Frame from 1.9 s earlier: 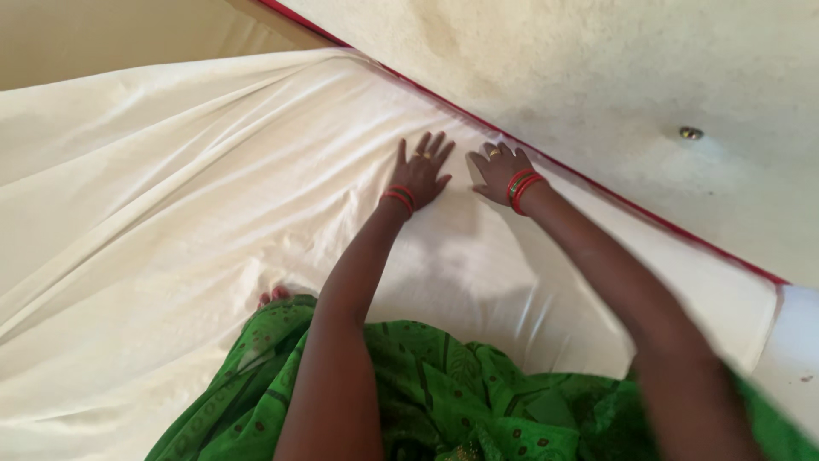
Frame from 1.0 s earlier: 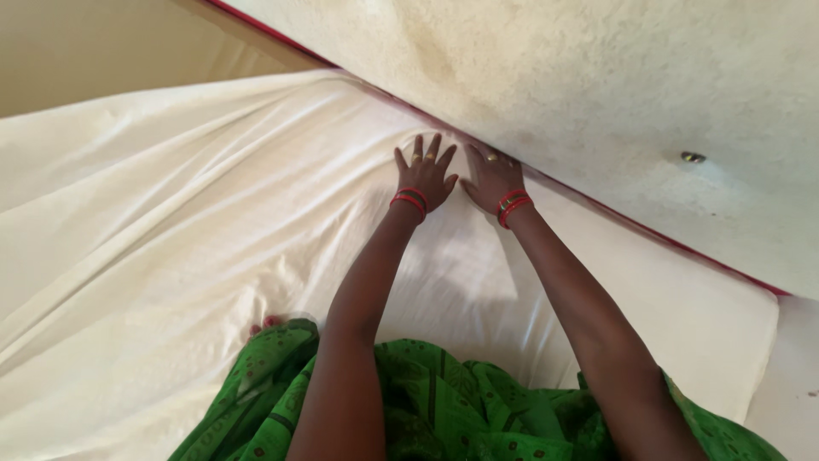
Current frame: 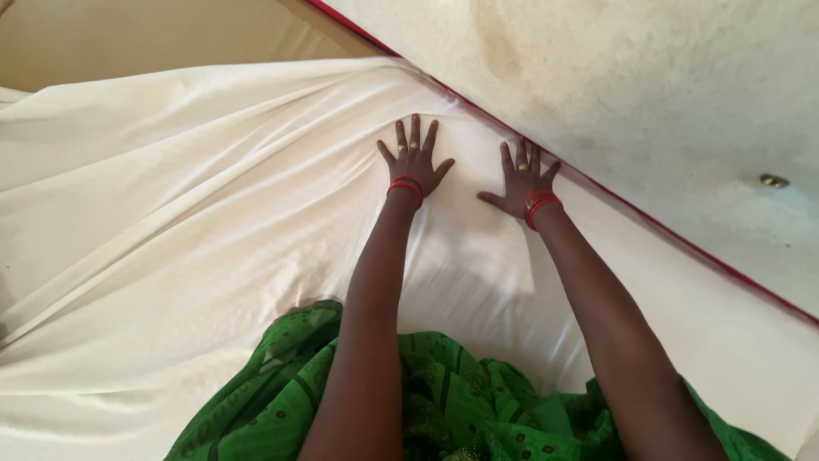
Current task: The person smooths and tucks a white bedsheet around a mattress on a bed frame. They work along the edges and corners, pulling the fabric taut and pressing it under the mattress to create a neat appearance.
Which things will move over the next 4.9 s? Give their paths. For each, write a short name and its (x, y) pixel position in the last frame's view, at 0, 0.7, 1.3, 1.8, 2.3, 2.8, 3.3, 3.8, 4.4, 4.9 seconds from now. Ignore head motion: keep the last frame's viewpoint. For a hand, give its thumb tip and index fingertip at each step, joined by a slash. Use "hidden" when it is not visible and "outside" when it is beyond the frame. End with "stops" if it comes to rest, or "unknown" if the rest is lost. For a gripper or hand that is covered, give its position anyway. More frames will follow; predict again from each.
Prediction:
white bedsheet: (333, 243) (345, 225) (324, 203) (318, 169) (298, 156) (297, 177) (309, 169) (320, 163) (319, 169) (312, 170)
left hand: (453, 163)/(433, 122) (393, 177)/(403, 137) (323, 77)/(313, 57) (313, 23)/(307, 14) (353, 70)/(348, 59) (351, 112)/(357, 115) (351, 66)/(354, 36) (361, 53)/(355, 24) (351, 74)/(356, 41) (380, 141)/(404, 117)
right hand: (477, 199)/(506, 143) (441, 194)/(448, 154) (400, 154)/(412, 118) (388, 94)/(400, 54) (379, 92)/(386, 72) (390, 92)/(390, 75) (395, 89)/(406, 60) (377, 88)/(414, 56) (416, 94)/(415, 64) (418, 91)/(427, 60)

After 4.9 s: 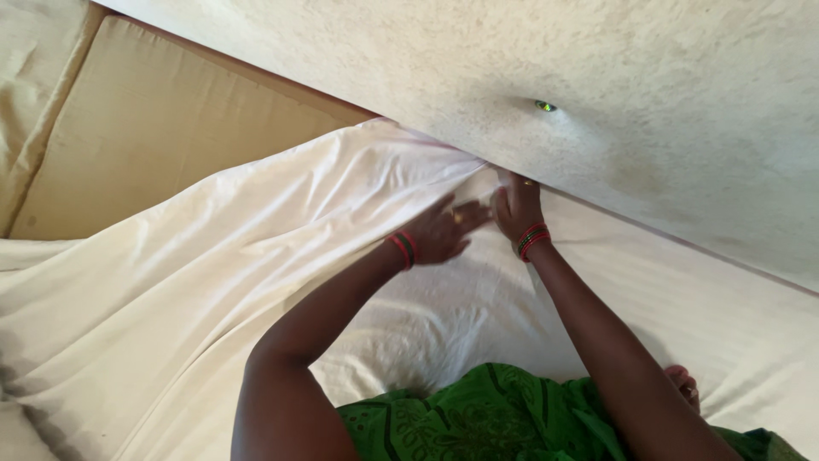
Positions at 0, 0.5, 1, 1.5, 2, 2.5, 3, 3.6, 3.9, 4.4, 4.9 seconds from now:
white bedsheet: (403, 292) (405, 279) (401, 280) (407, 284) (432, 296) (386, 287) (370, 294) (357, 320) (374, 327) (374, 314) (381, 305)
left hand: (464, 244)/(487, 217) (399, 158)/(404, 128) (413, 165)/(417, 131) (455, 175)/(450, 142) (478, 180)/(476, 151) (507, 192)/(499, 157) (489, 211)/(494, 174) (492, 309)/(513, 282) (378, 225)/(378, 197) (321, 179)/(313, 181) (320, 147)/(307, 135)
right hand: (499, 188)/(503, 155) (486, 192)/(489, 163) (477, 200)/(485, 163) (476, 198)/(487, 160) (516, 203)/(530, 169) (517, 207)/(530, 167) (548, 217)/(564, 186) (549, 212)/(557, 181) (462, 230)/(461, 197) (429, 240)/(434, 202) (434, 227)/(437, 198)

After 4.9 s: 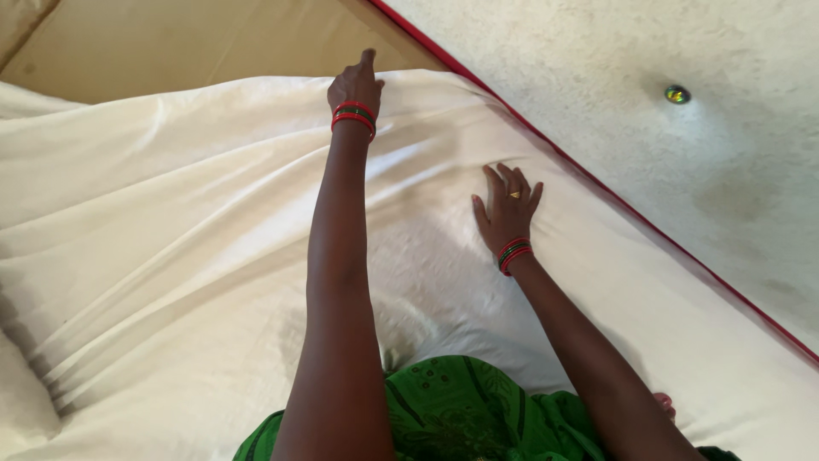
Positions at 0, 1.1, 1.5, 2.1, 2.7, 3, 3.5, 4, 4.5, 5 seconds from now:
white bedsheet: (397, 262) (415, 241) (421, 238) (429, 242) (380, 239) (379, 233) (389, 237) (395, 239) (390, 313) (389, 336)
left hand: (378, 82)/(368, 64) (463, 104)/(462, 75) (468, 92)/(457, 63) (492, 126)/(494, 96) (520, 155)/(529, 124) (525, 148)/(528, 125) (544, 175)/(545, 143) (574, 194)/(580, 164) (581, 278)/(575, 255) (527, 259)/(518, 241)
right hand: (475, 199)/(488, 169) (491, 142)/(501, 113) (470, 152)/(504, 109) (501, 164)/(531, 121) (535, 176)/(554, 146) (530, 180)/(555, 146) (546, 191)/(574, 160) (581, 214)/(608, 182) (569, 301)/(590, 276) (537, 285)/(551, 259)

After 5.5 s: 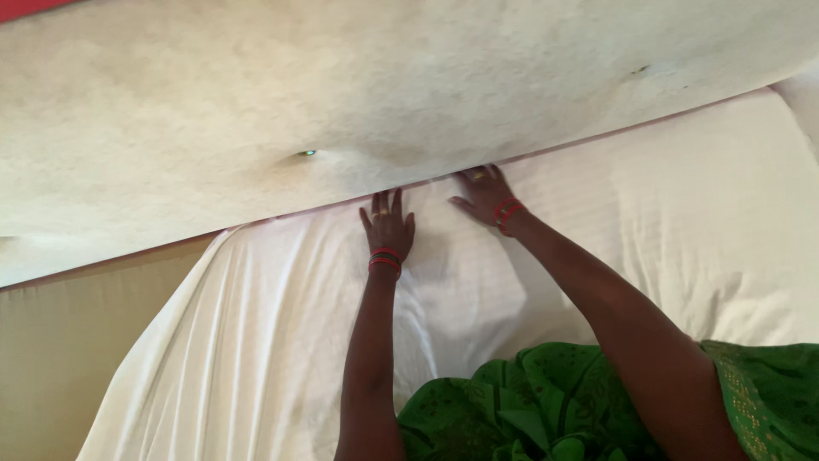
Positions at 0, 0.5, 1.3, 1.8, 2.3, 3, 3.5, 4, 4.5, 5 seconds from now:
white bedsheet: (326, 333) (343, 324) (361, 318) (374, 313) (383, 318) (393, 311) (403, 309) (405, 307) (402, 301) (392, 308)
left hand: (413, 215)/(396, 188) (421, 186)/(398, 168) (481, 177)/(453, 157) (508, 181)/(487, 152) (515, 183)/(499, 154) (544, 180)/(527, 146) (563, 175)/(556, 142) (589, 175)/(586, 140) (594, 178)/(591, 137) (520, 184)/(516, 153)
right hand: (453, 201)/(453, 169) (463, 202)/(477, 157) (498, 183)/(508, 149) (525, 180)/(532, 145) (532, 178)/(538, 145) (561, 167)/(556, 145) (566, 168)/(570, 142) (596, 160)/(603, 136) (591, 158)/(602, 132) (541, 176)/(553, 145)

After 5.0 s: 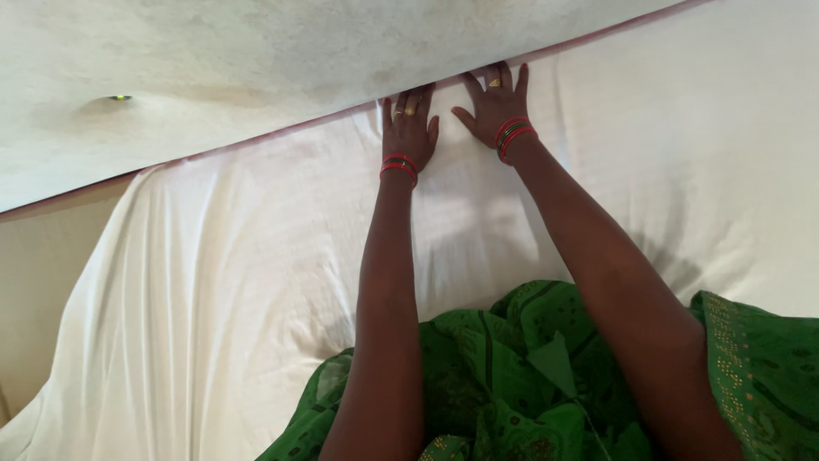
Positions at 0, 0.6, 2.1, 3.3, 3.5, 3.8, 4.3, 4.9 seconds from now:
white bedsheet: (307, 269) (295, 262) (249, 280) (216, 276) (194, 279) (204, 277) (241, 290) (260, 285)
left hand: (435, 121)/(426, 85) (470, 153)/(460, 107) (357, 169)/(343, 131) (331, 179)/(317, 141) (282, 145)/(260, 114) (276, 128)/(256, 109) (332, 143)/(314, 123) (364, 141)/(345, 126)
right hand: (456, 109)/(469, 70) (451, 106)/(467, 66) (368, 145)/(357, 110) (362, 148)/(360, 106) (340, 143)/(347, 97) (334, 131)/(354, 87) (356, 148)/(369, 106) (397, 132)/(412, 108)

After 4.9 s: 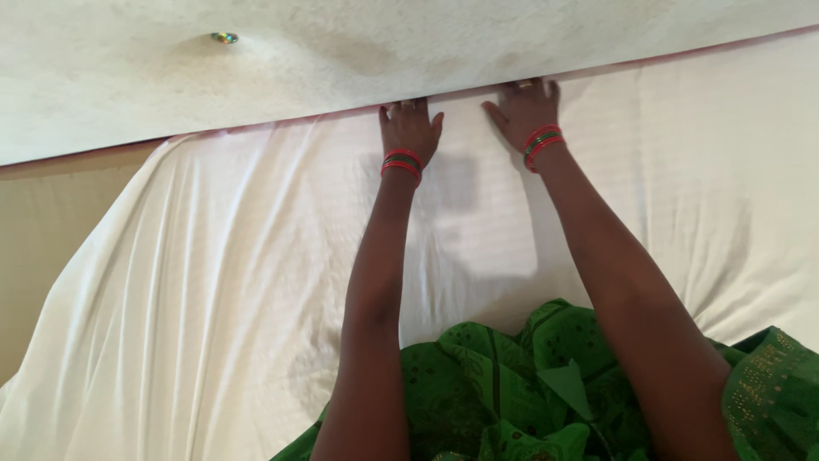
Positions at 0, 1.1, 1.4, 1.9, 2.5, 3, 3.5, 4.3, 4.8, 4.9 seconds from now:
white bedsheet: (301, 269) (324, 264) (336, 263) (376, 256) (411, 255) (418, 249) (437, 244) (462, 232) (473, 228) (473, 230)
left hand: (440, 116)/(418, 98) (489, 114)/(466, 78) (514, 123)/(507, 76) (538, 110)/(510, 75) (591, 106)/(570, 70) (613, 94)/(593, 61) (633, 98)/(609, 57) (683, 105)/(676, 50) (689, 103)/(677, 49) (690, 103)/(677, 48)
right hand: (478, 110)/(494, 87) (514, 109)/(547, 65) (531, 110)/(541, 68) (627, 125)/(617, 83) (608, 125)/(613, 62) (654, 106)/(664, 51) (651, 106)/(666, 47) (711, 87)/(730, 40) (745, 69)/(770, 30) (749, 67)/(769, 31)

